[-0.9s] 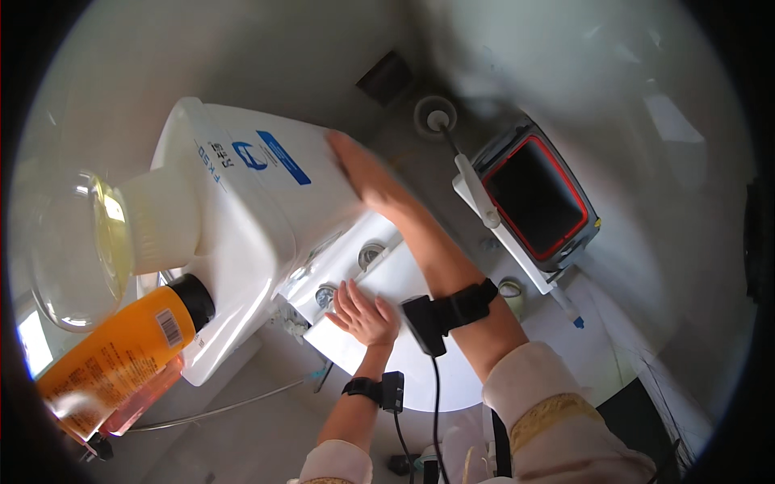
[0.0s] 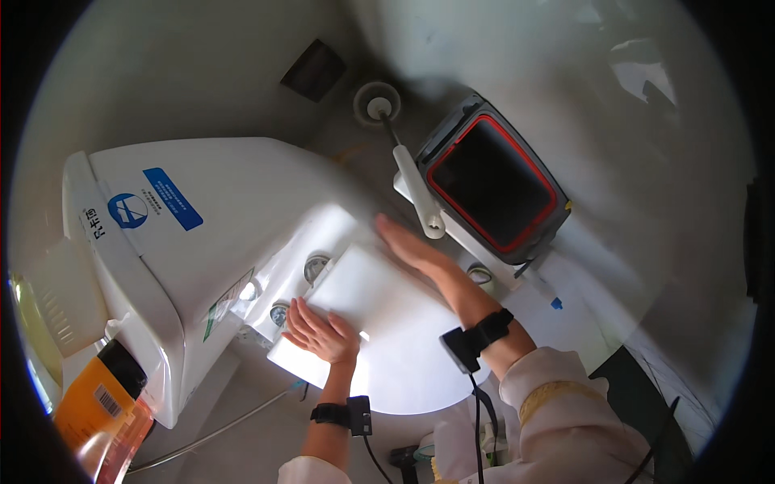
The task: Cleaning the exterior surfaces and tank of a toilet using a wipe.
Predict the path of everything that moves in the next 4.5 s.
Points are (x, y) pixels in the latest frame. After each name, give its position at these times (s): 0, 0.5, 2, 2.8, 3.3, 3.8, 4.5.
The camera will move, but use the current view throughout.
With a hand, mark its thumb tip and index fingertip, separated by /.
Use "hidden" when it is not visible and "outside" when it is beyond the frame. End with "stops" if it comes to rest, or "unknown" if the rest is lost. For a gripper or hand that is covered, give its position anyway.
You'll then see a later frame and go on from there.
thin white cleaning wipe: (383, 240) (421, 248) (405, 240) (436, 243) (445, 259) (418, 227) (383, 202)
left hand: (330, 313)/(298, 300) (328, 310)/(296, 297) (310, 314)/(283, 298) (308, 318)/(280, 300) (311, 319)/(279, 301) (308, 325)/(277, 307) (320, 329)/(289, 312)
right hand: (376, 215)/(375, 214) (412, 232)/(411, 235) (423, 232)/(412, 218) (434, 244)/(423, 233) (449, 255)/(432, 249) (420, 232)/(409, 227) (388, 203)/(380, 191)

